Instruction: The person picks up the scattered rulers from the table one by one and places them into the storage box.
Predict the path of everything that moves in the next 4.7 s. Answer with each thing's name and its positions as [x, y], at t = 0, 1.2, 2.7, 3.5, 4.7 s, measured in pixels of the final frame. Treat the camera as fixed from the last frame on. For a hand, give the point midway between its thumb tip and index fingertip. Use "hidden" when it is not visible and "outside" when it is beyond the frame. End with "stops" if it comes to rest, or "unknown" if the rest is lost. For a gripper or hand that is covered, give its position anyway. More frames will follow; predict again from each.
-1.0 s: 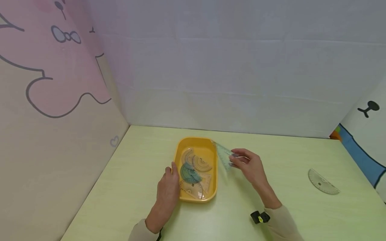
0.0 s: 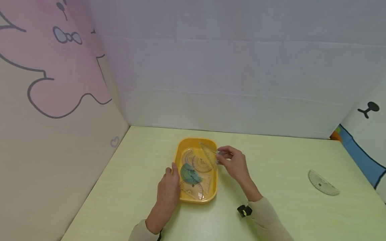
translucent blue-green triangle ruler: [210, 155] [201, 158] [199, 158] [198, 159] [201, 159]
right hand: [215, 154] [202, 155] [203, 154] [204, 154] [206, 153]

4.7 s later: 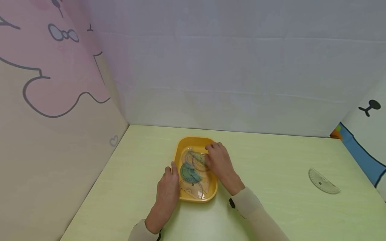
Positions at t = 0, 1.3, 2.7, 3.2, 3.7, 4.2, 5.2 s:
right hand: [206, 152] [220, 152] [237, 158] [243, 161] [249, 162] [256, 162] [268, 163]

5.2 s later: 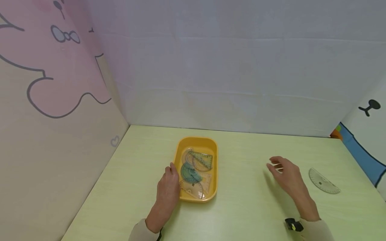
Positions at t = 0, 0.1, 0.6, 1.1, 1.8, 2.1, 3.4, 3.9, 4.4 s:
right hand: [268, 163] [270, 163] [282, 166] [293, 168] [307, 170] [314, 172] unknown

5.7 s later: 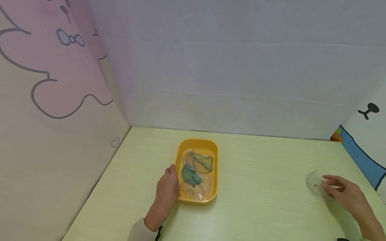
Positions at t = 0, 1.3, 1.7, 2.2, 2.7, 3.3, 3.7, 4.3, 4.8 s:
clear grayish protractor: [317, 185] [303, 180] [299, 179] [291, 178] [282, 177] [274, 176] [268, 175] [257, 175] [250, 175]
right hand: [323, 178] [307, 173] [303, 173] [294, 174] [284, 173] [275, 171] [271, 170] [259, 170] [252, 170]

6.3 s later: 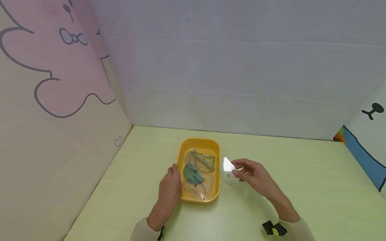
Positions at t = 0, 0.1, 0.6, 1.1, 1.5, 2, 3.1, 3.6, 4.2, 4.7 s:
clear grayish protractor: [230, 173] [229, 173] [219, 174] [211, 175] [207, 176] [201, 181] [195, 189] stops
right hand: [231, 169] [230, 168] [220, 169] [213, 170] [207, 172] [200, 176] [194, 186] stops

